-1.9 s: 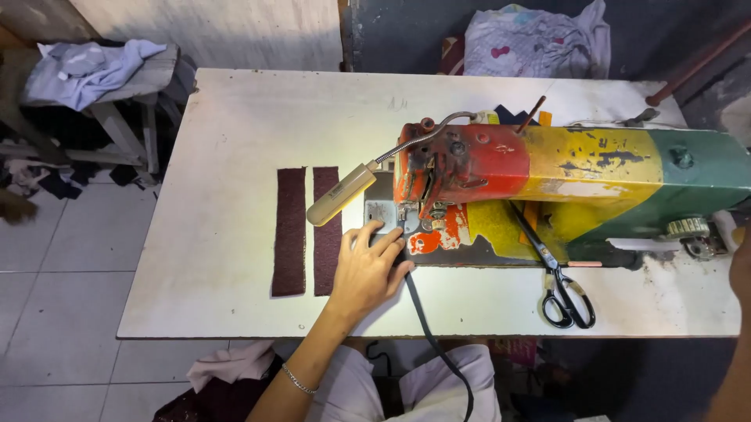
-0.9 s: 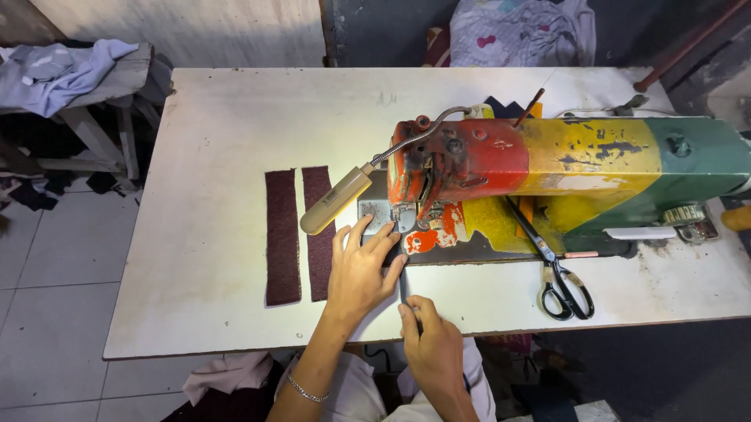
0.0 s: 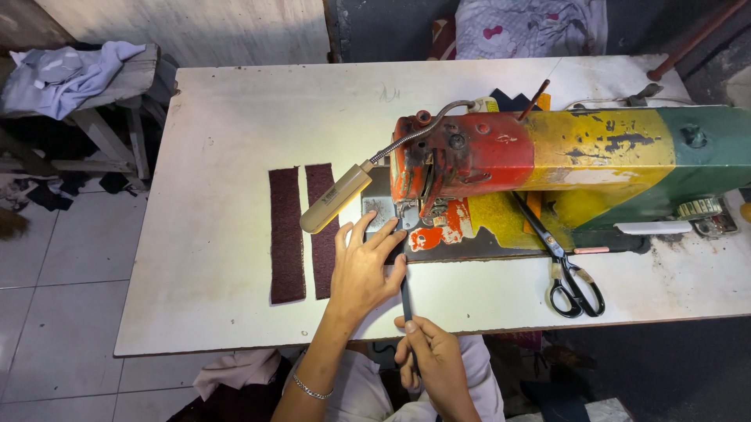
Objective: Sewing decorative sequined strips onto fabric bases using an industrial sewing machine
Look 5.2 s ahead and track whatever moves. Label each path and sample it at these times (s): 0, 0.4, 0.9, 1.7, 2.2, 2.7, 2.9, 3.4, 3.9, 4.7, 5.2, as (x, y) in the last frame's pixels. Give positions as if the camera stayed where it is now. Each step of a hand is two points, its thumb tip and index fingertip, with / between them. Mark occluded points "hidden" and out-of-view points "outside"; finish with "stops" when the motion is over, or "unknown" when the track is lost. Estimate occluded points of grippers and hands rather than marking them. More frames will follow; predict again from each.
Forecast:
narrow black fabric strip: (407, 307) (403, 305) (407, 302) (407, 300) (408, 297) (407, 295) (405, 288) (402, 259) (400, 243) (390, 120) (396, 100)
black tailor scissors: (561, 258) (561, 258) (561, 258) (561, 258) (561, 258) (561, 258) (561, 258) (561, 258) (561, 258) (553, 252) (554, 243)
left hand: (402, 255)/(402, 234) (401, 254)/(401, 235) (405, 257)/(405, 229) (411, 267)/(404, 230) (411, 266)/(405, 230) (410, 265)/(405, 230) (410, 265)/(404, 231) (408, 265)/(404, 231) (410, 266)/(404, 231) (411, 266)/(403, 231) (420, 283)/(407, 233)
right hand: (408, 323)/(392, 324) (403, 323)/(386, 323) (407, 319)/(390, 320) (408, 319)/(391, 321) (409, 317)/(390, 320) (409, 317)/(391, 320) (407, 315)/(390, 319) (406, 312)/(389, 319) (405, 313)/(391, 325) (547, 279)/(556, 268) (536, 266)/(544, 256)

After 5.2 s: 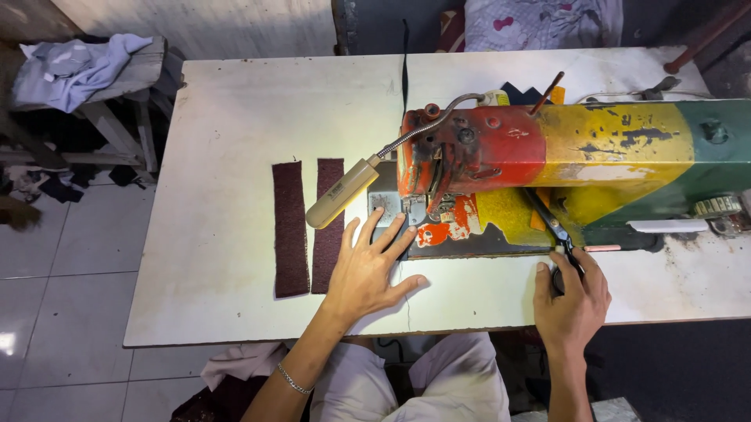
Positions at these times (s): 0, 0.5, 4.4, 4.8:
narrow black fabric strip: (405, 94) (407, 86) (318, 269) (280, 255)
left hand: (427, 281)/(414, 230) (428, 288)/(414, 230) (292, 266)/(283, 238) (258, 224)/(267, 201)

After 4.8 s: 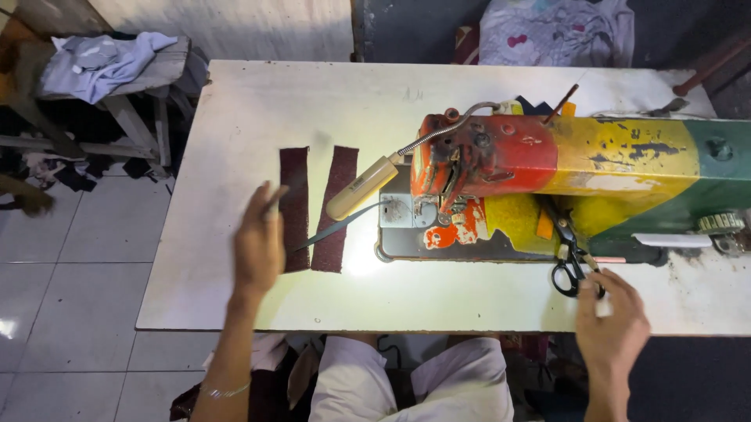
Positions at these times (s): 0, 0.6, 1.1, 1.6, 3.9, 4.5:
narrow black fabric strip: (293, 249) (230, 273) (223, 282) (224, 328) hidden hidden
black tailor scissors: (571, 249) (550, 270) (438, 338) (415, 321) (511, 260) (516, 228)
maroon sequined fabric strip: (333, 223) (333, 223) (333, 223) (333, 223) (353, 227) (329, 215)
dark maroon fabric strip: (295, 209) (295, 209) (295, 209) (295, 209) (319, 217) (279, 218)
left hand: (275, 218)/(284, 197) (243, 248)/(207, 237) (360, 244)/(349, 255) (361, 264)/(358, 281) (378, 272)/(353, 232) (324, 279)/(289, 230)
right hand: (591, 283)/(598, 275) (554, 293)/(563, 268) (461, 384)/(443, 338) (423, 350)/(415, 321) unknown

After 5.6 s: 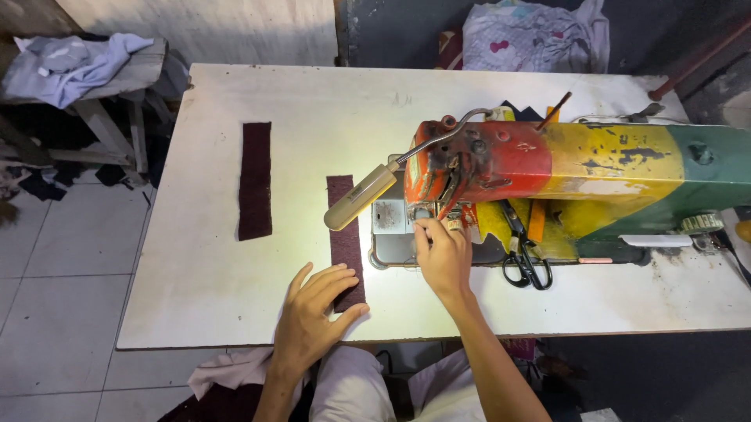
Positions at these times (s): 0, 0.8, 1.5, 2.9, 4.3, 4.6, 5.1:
maroon sequined fabric strip: (346, 244) (345, 246) (366, 273) (373, 321) (458, 310) (460, 292) (478, 287)
left hand: (366, 308)/(357, 282) (360, 302)/(362, 310) (375, 294)/(383, 294) (376, 349)/(367, 314) (387, 301)/(368, 295) (371, 299)/(358, 295) (390, 295)/(389, 291)
right hand: (418, 230)/(417, 230) (408, 291)/(409, 274) (407, 300)/(406, 302) (413, 338)/(427, 309) (649, 308)/(631, 289) (413, 322)/(418, 290) (407, 297)/(410, 280)

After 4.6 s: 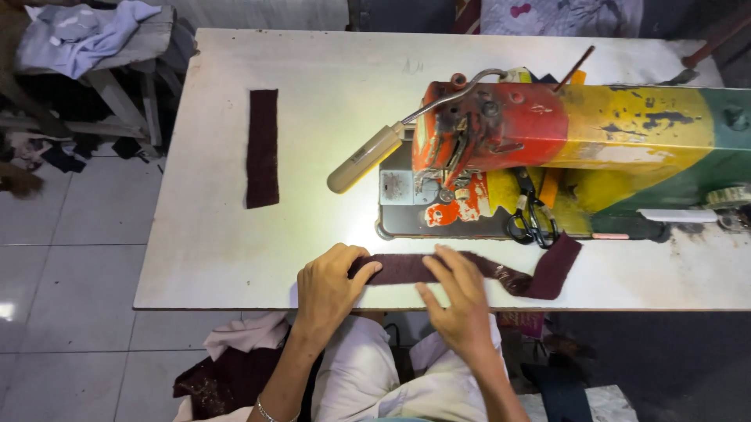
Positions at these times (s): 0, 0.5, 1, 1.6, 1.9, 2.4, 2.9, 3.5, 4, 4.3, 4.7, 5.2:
maroon sequined fabric strip: (467, 263) (485, 257) (480, 255) (493, 257) (484, 261) (479, 266) (483, 269) (482, 267) (489, 266) (472, 262) stops
left hand: (377, 266)/(365, 262) (396, 262)/(395, 259) (399, 260)/(399, 255) (402, 261)/(401, 258) (398, 261)/(397, 259) (392, 260)/(394, 257) (394, 259)/(396, 253) (398, 257)/(400, 252) (396, 261)/(398, 257) (388, 260)/(392, 254) (387, 258)/(390, 252) (382, 261)/(387, 258)
right hand: (418, 289)/(425, 258) (413, 265)/(417, 248) (430, 265)/(431, 255) (435, 259)/(439, 256) (433, 258)/(434, 256) (433, 261)/(435, 257) (471, 242)/(485, 233) (542, 297)/(553, 293) (413, 268)/(415, 264) (404, 260)/(402, 250) (417, 263)/(417, 256) (431, 264)/(425, 260)

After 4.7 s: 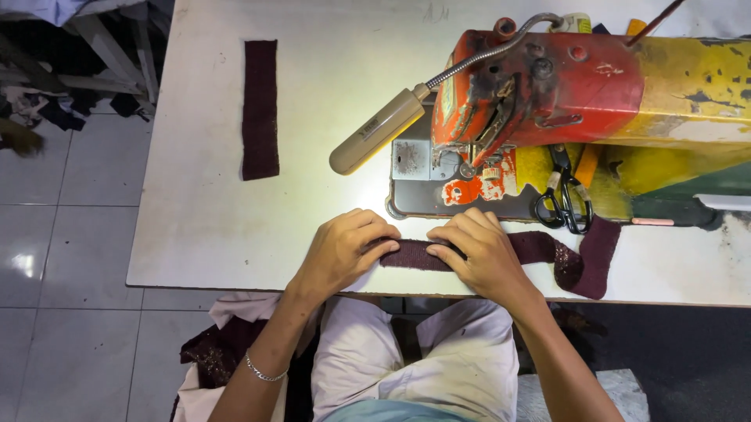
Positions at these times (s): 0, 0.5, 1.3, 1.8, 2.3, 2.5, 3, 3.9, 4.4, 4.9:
maroon sequined fabric strip: (499, 249) (495, 252) (493, 251) (492, 263) (495, 263) (493, 263) (492, 264) (495, 274) stops
left hand: (395, 243)/(399, 236) (391, 246)/(396, 243) (383, 246)/(398, 247) (386, 260)/(388, 276) (415, 286)/(392, 250) (413, 293)/(389, 259) (410, 295)/(387, 268) (397, 296)/(386, 293) (394, 285)/(388, 293) (393, 289)/(403, 288)
right hand: (429, 248)/(429, 240) (445, 250)/(438, 245) (453, 261)/(438, 254) (442, 271)/(436, 253) (430, 281)/(431, 252) (427, 283)/(433, 253) (426, 296)/(440, 256) (437, 292)/(444, 290) (440, 285)/(445, 290) (449, 290)/(431, 286)

